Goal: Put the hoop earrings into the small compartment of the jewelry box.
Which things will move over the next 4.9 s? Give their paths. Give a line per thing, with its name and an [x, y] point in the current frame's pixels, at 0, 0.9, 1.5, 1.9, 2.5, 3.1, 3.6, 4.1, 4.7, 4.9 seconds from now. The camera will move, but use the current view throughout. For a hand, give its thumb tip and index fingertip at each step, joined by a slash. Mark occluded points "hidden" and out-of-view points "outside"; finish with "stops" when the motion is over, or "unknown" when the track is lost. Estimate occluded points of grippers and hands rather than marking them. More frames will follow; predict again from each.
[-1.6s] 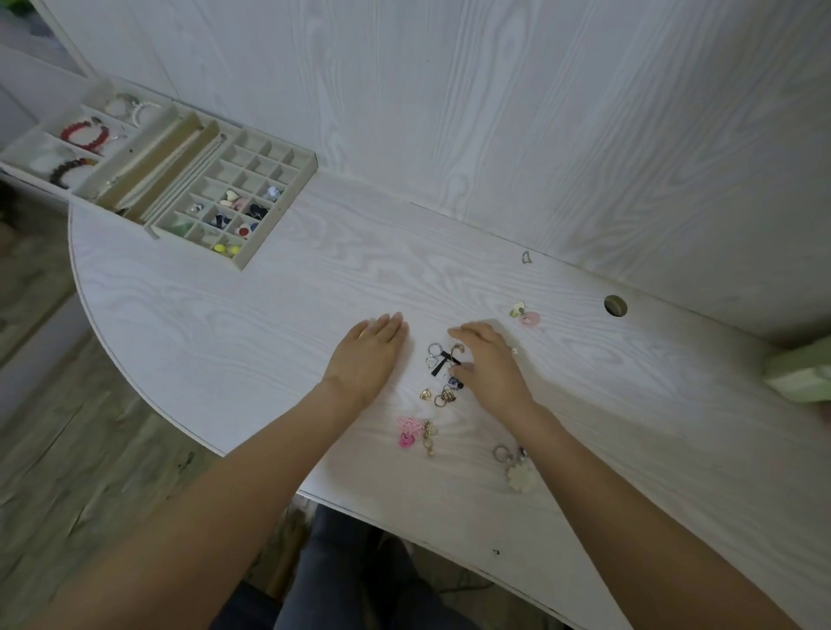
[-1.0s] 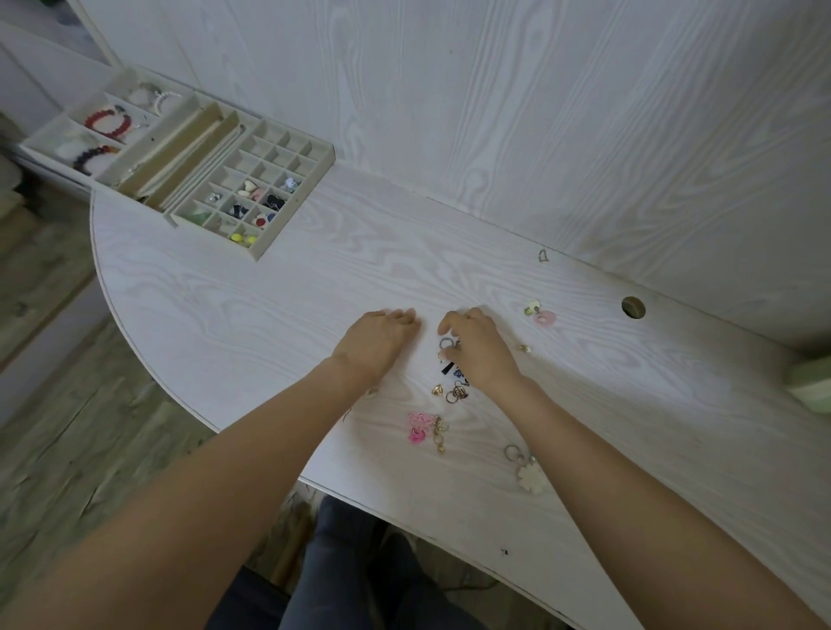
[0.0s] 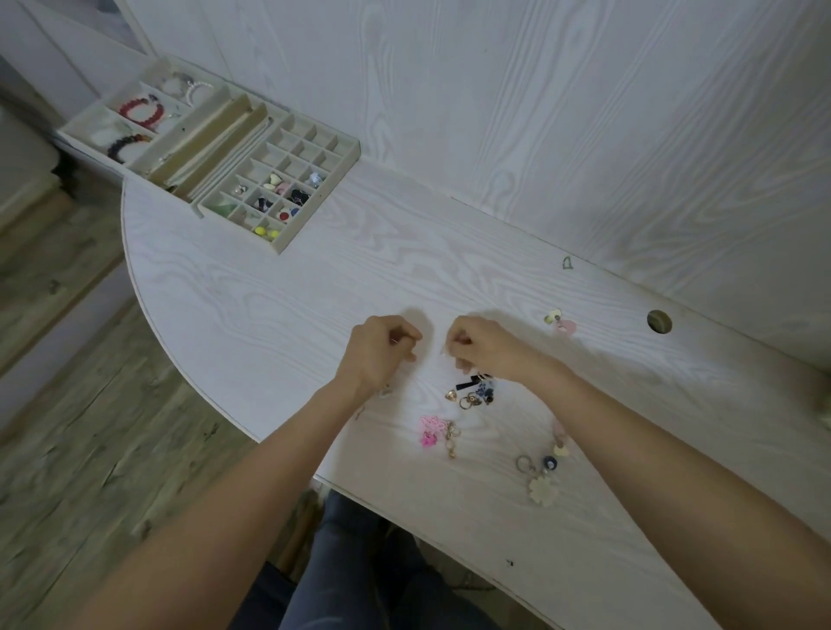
small silver earring with white accent: hidden [300, 209] [223, 140] [243, 153] hidden hidden hidden hidden hidden hidden
small silver earring with white accent: hidden [313, 206] [256, 154] [269, 159] [268, 157] [253, 136] [264, 140] [263, 145] [246, 155] [249, 164]
silver hoop: hidden [333, 221] hidden hidden hidden [275, 155] [286, 163] [287, 166] hidden hidden
left hand: [406, 338]/[420, 338] [307, 204]/[310, 215] [226, 145]/[227, 139] [245, 147]/[254, 153] [236, 177]/[246, 166] [237, 163]/[244, 156] [245, 162]/[250, 159] [244, 159]/[250, 152] [211, 182]/[220, 165] [196, 187]/[220, 168]
right hand: [450, 345]/[451, 352] [313, 198]/[314, 207] [262, 157]/[255, 158] [275, 158]/[272, 161] [276, 159]/[270, 162] [262, 138]/[253, 138] [272, 145]/[265, 147] [271, 149]/[265, 149] [251, 155]/[250, 160] [255, 160]/[261, 178]

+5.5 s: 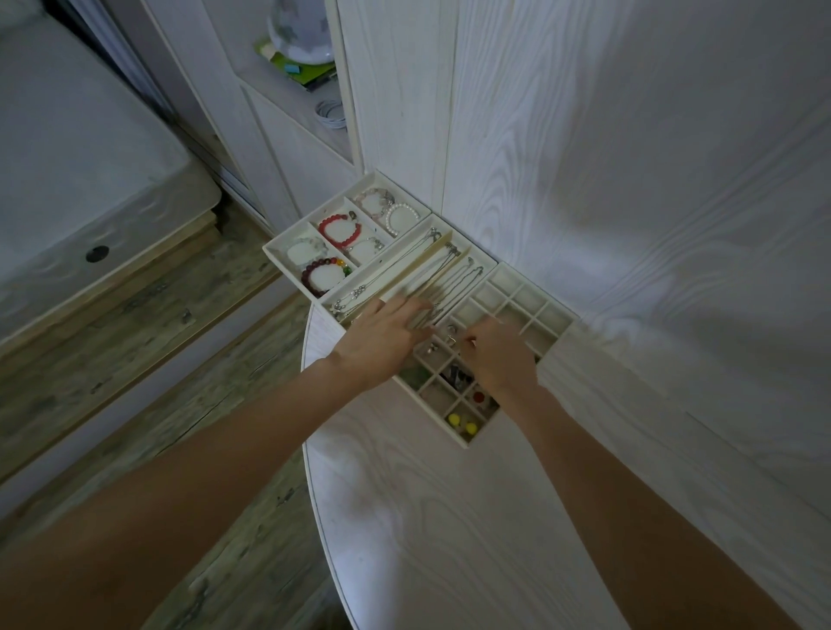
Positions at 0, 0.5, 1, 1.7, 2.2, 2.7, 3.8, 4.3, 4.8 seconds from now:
left hand: [417, 342]/[440, 319] [410, 337]/[439, 321] [416, 332]/[440, 319] [419, 333]/[449, 314] [432, 323]/[461, 306] [436, 328]/[460, 306] [431, 323]/[460, 298] [433, 324]/[459, 298] [478, 352]/[493, 336]
right hand: [469, 332]/[467, 349] [461, 345]/[455, 342] [456, 336]/[448, 333] [487, 300]/[475, 308] [521, 273]/[510, 285] [520, 289]/[512, 290] [518, 294]/[509, 292] [514, 294]/[505, 281] [576, 360]/[570, 343]

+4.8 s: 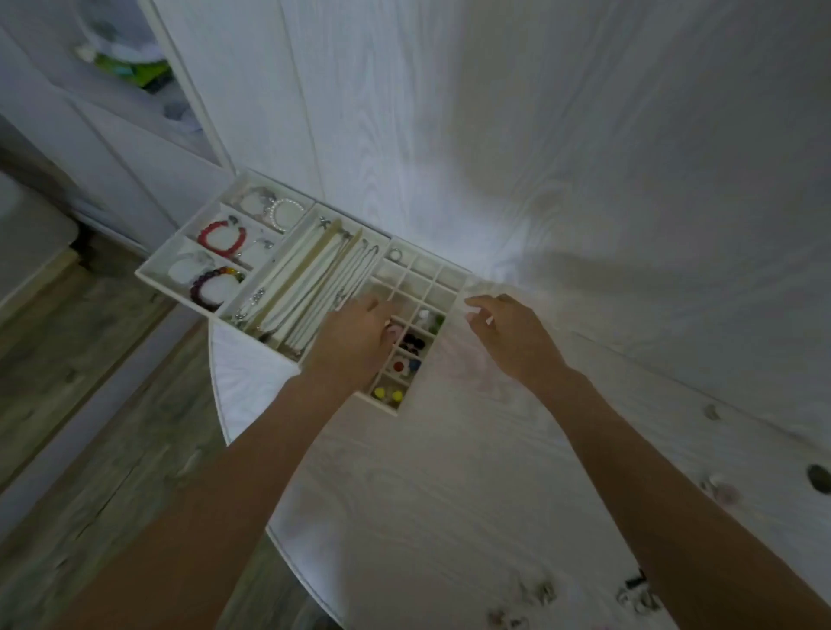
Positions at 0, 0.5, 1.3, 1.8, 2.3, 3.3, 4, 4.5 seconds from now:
pink hoop earring with cream heart: [719, 490] [750, 504] [793, 526] outside [719, 531] [359, 339] [390, 304] [395, 297]
left hand: [384, 324]/[396, 306] [641, 452]/[651, 430] [725, 481]/[723, 469] [773, 481]/[768, 461] [619, 453]/[601, 444] [358, 332]/[359, 325] [385, 300]/[385, 295] [400, 294]/[393, 289]
right hand: [470, 309]/[464, 296] [716, 487]/[698, 450] [727, 487]/[731, 486] [753, 490]/[743, 478] [625, 451]/[620, 455] [375, 342]/[371, 337] [397, 305]/[403, 305] [404, 298]/[410, 297]

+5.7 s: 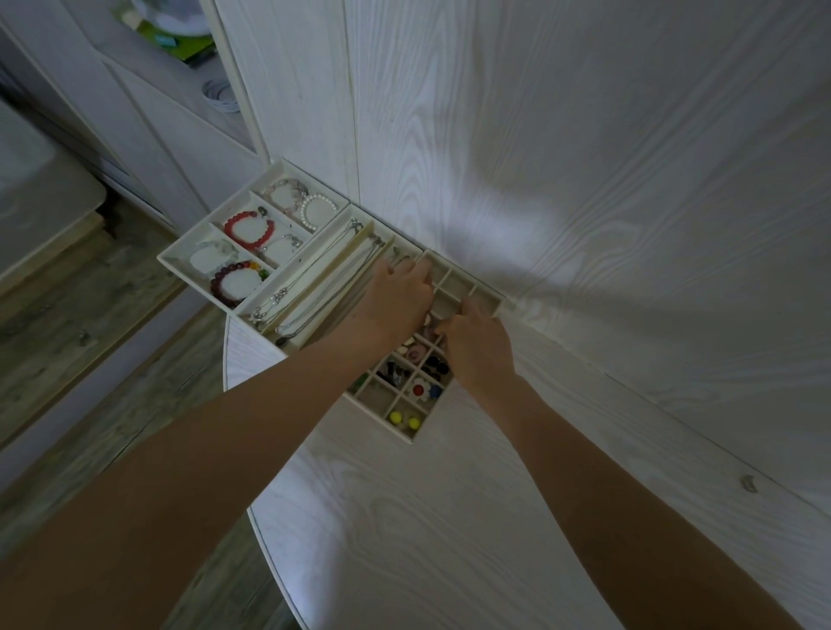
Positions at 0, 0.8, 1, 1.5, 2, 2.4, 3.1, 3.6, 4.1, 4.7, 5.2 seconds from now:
left hand: [422, 305]/[422, 295] [417, 320]/[414, 315] [400, 340]/[409, 332] [403, 336]/[416, 326] [419, 317]/[418, 304] [416, 311]/[422, 293] [399, 341]/[411, 333] [424, 308]/[427, 297] [424, 312]/[424, 307] [488, 383]/[483, 376] [642, 569]/[635, 537]
right hand: [444, 323]/[436, 318] [450, 334]/[444, 331] [451, 335]/[438, 327] [455, 340]/[442, 330] [452, 338]/[445, 329] [451, 335]/[447, 337] [449, 335]/[444, 331] [449, 341]/[441, 327] [447, 336]/[439, 323] [561, 398]/[538, 375] [699, 620]/[679, 559]

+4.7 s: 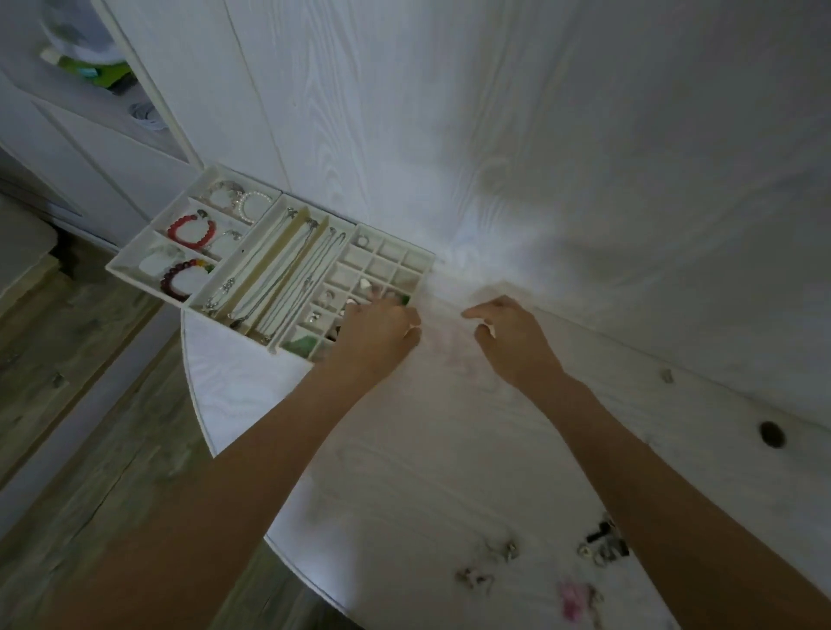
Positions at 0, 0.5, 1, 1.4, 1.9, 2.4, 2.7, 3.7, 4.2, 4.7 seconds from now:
pink hoop earring with cream heart: hidden hidden [712, 583] [715, 584] [680, 502] [442, 345] [368, 307] [365, 285] stops
left hand: [416, 320]/[415, 318] [566, 448]/[562, 428] [698, 584]/[692, 553] [708, 575]/[703, 576] [697, 502]/[685, 508] [449, 368]/[438, 359] [362, 302]/[364, 306] [351, 283]/[348, 281] [351, 281]/[356, 287] [350, 273]/[351, 278]
right hand: [481, 322]/[462, 309] [621, 483]/[602, 440] [726, 591]/[707, 552] [714, 573]/[726, 583] [678, 503]/[688, 505] [438, 343]/[439, 335] [361, 294]/[362, 285] [372, 280]/[367, 283] [370, 279]/[369, 281] [381, 276]/[378, 279]

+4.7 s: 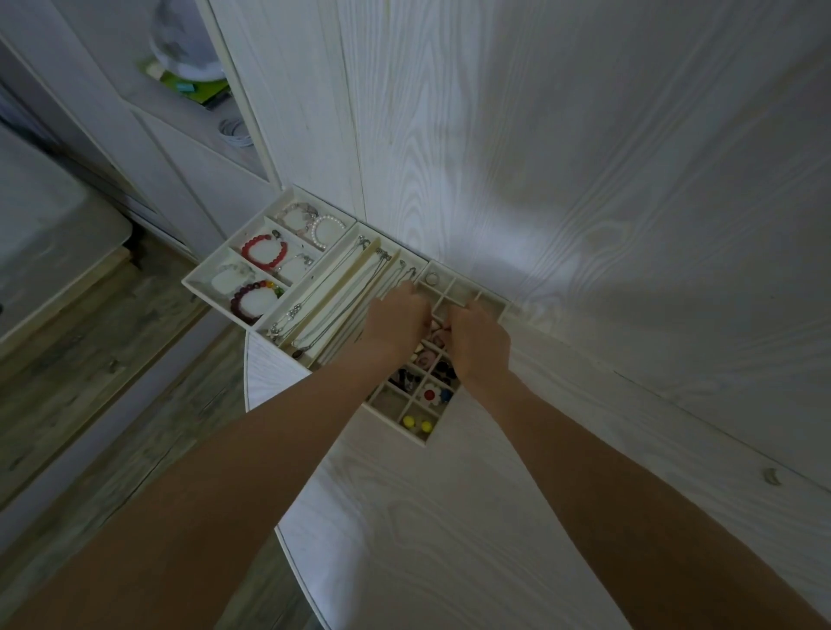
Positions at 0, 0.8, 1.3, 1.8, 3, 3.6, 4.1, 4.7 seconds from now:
moon-shaped metal hoop: [770, 477] [770, 477] [770, 477] [770, 477] hidden [778, 561] [790, 621] [808, 606]
small gold pearl earring: [770, 624] [770, 624] [770, 624] [770, 624] [770, 624] [770, 624] [761, 624] [782, 568]
left hand: [422, 315]/[421, 320] [396, 355]/[416, 342] [401, 352]/[428, 319] [403, 359]/[431, 324] [752, 506]/[779, 463] [751, 564]/[765, 549] [754, 568]/[745, 562] [725, 557]/[773, 558]
right hand: [454, 322]/[450, 324] [460, 342]/[448, 330] [462, 361]/[450, 329] [455, 361]/[443, 327] [788, 516]/[778, 466] [789, 566]/[768, 556] outside/[778, 626] [789, 568]/[796, 576]

